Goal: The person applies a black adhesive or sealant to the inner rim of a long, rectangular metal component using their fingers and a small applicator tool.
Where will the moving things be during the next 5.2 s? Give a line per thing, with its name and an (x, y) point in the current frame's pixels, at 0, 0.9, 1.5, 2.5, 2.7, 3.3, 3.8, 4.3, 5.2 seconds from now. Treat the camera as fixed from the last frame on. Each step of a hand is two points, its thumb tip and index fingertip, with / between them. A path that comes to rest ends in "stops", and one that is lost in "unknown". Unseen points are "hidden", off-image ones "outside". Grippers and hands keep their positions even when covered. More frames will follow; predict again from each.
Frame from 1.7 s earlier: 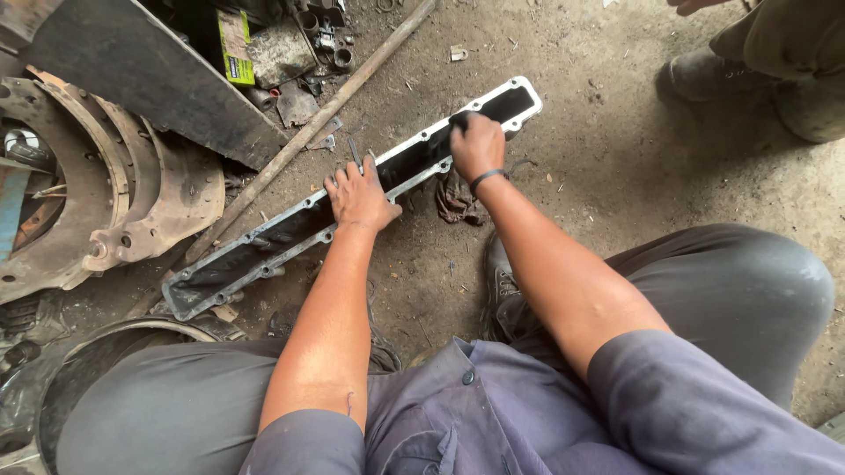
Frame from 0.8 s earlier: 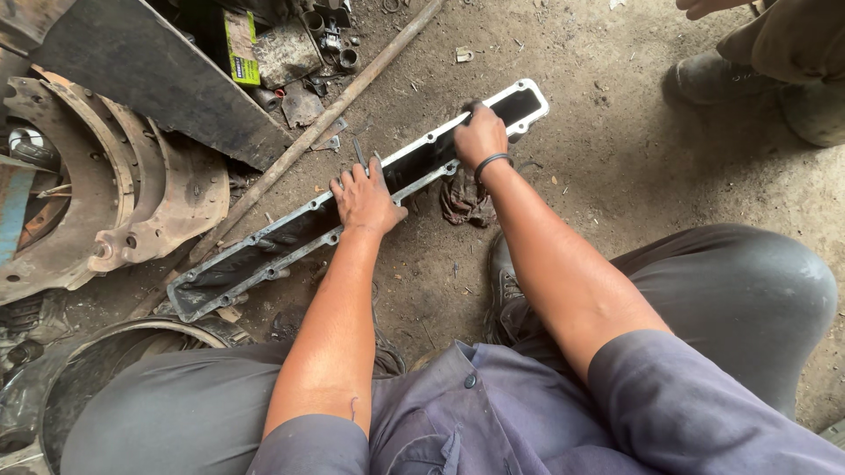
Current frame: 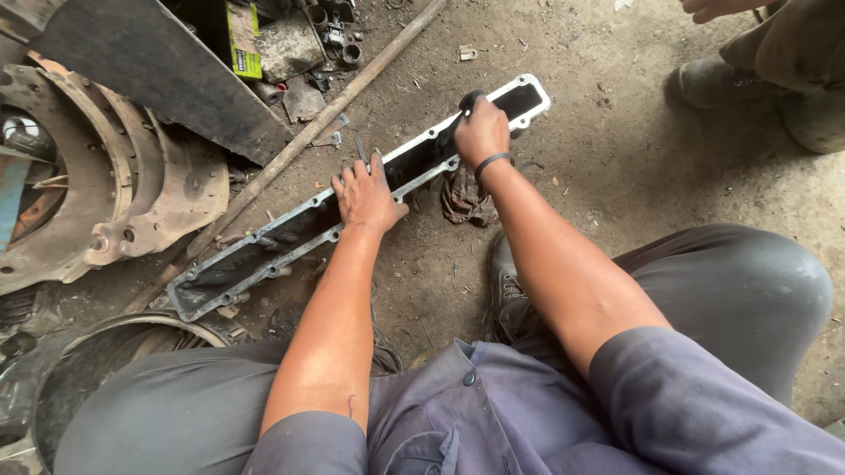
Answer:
right hand: (468, 118)/(470, 106) (459, 133)/(465, 125) (445, 140)/(456, 135) (452, 147)/(439, 141) (455, 136)/(442, 135) (431, 134)/(426, 136) (448, 140)/(437, 140) (432, 138)/(428, 141) (440, 131)/(431, 127)

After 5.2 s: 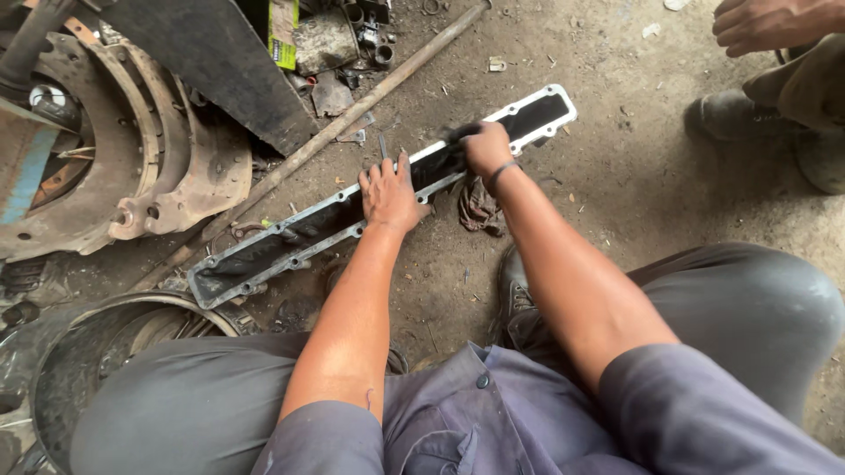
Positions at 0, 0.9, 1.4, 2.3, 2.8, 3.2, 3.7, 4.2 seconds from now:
small flat dark metal applicator tool: hidden (454, 143) (462, 138) (500, 133) (483, 132) hidden hidden hidden
right hand: (463, 138)/(454, 134) (451, 147)/(459, 149) (462, 140)/(470, 140) (521, 130)/(521, 130) (483, 125)/(483, 127) (490, 127)/(489, 124) (491, 127)/(481, 129) (500, 125)/(489, 129)

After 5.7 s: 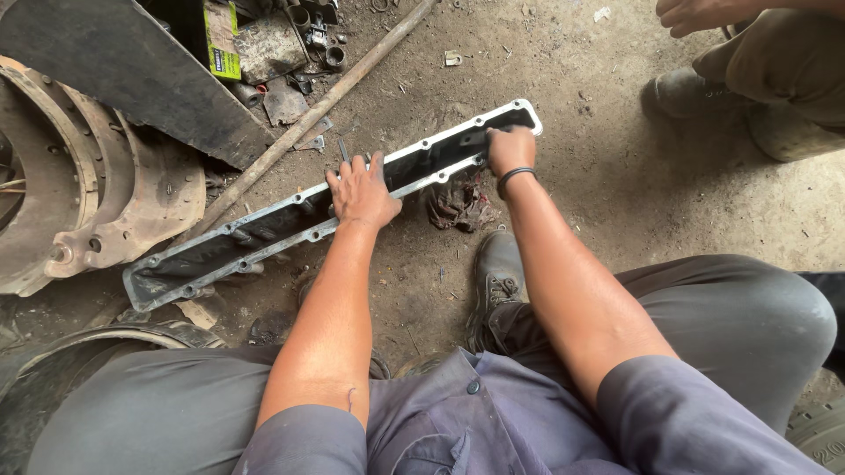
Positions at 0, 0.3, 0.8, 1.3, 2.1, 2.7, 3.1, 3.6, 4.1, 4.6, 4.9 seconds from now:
small flat dark metal applicator tool: (477, 139) hidden hidden hidden hidden hidden hidden hidden (474, 95) (491, 116) (474, 116)
right hand: (492, 129)/(493, 134) (481, 125)/(467, 133) (473, 124)/(458, 129) (482, 131)/(471, 133) (481, 123)/(471, 124) (484, 126)/(474, 128) (486, 123)/(477, 126) (485, 117)/(481, 120) (496, 97)/(485, 111) (490, 117)/(502, 111) (471, 119)/(481, 116)

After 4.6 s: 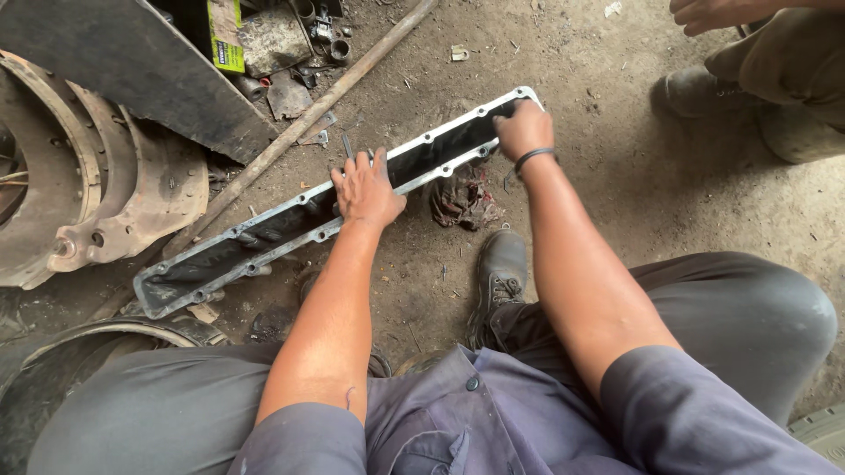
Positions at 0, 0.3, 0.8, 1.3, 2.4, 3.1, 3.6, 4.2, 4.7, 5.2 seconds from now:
long rectangular metal cover with black interior: (342, 202) (343, 200) (342, 201) (343, 201) (337, 200) (340, 199) (337, 199) (340, 201) (337, 206) (340, 219)
small flat dark metal applicator tool: (499, 116) (483, 115) (476, 121) (489, 116) (448, 129) (477, 125) (450, 134) (482, 119) hidden hidden
left hand: (398, 201)/(380, 152) (397, 202)/(379, 153) (396, 204)/(379, 153) (398, 204)/(380, 151) (399, 201)/(382, 152) (401, 199)/(383, 151) (399, 200)/(381, 152) (398, 201)/(380, 151) (395, 206)/(379, 157) (391, 219)/(379, 166)
right hand: (498, 117)/(510, 110) (479, 118)/(489, 115) (476, 124)/(485, 116) (481, 123)/(487, 128) (450, 130)/(455, 125) (474, 124)/(480, 132) (453, 134)/(462, 143) (475, 124)/(485, 123) (511, 110)/(514, 113) (485, 127)/(478, 129)

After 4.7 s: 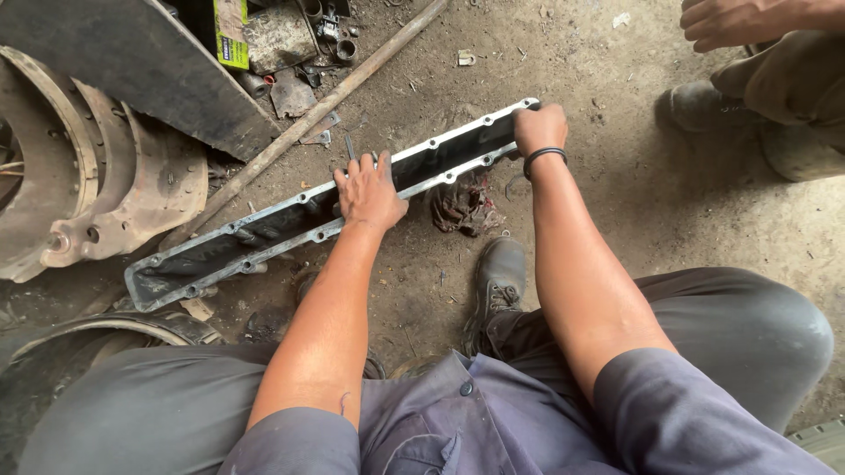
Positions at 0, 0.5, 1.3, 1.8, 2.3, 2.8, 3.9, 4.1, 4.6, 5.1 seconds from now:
right hand: (518, 114)/(520, 117) (490, 130)/(483, 132) (508, 120)/(501, 121) (506, 119)/(499, 119) (487, 127)/(480, 126) (482, 128)/(475, 128) (481, 127)/(482, 127) (480, 134)/(476, 131) (473, 140)/(477, 134) (459, 151)/(468, 148)

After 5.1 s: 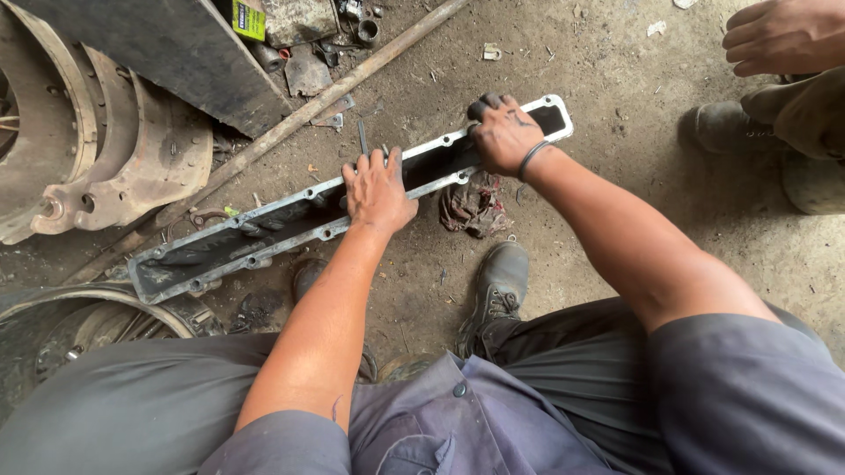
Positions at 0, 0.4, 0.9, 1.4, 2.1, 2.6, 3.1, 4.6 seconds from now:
right hand: (475, 148)/(484, 146) (477, 147)/(480, 134) (479, 153)/(486, 145) (481, 145)/(490, 138) (482, 145)/(480, 144) (479, 145)/(488, 135) (485, 155)/(495, 137) (491, 132)/(497, 130)

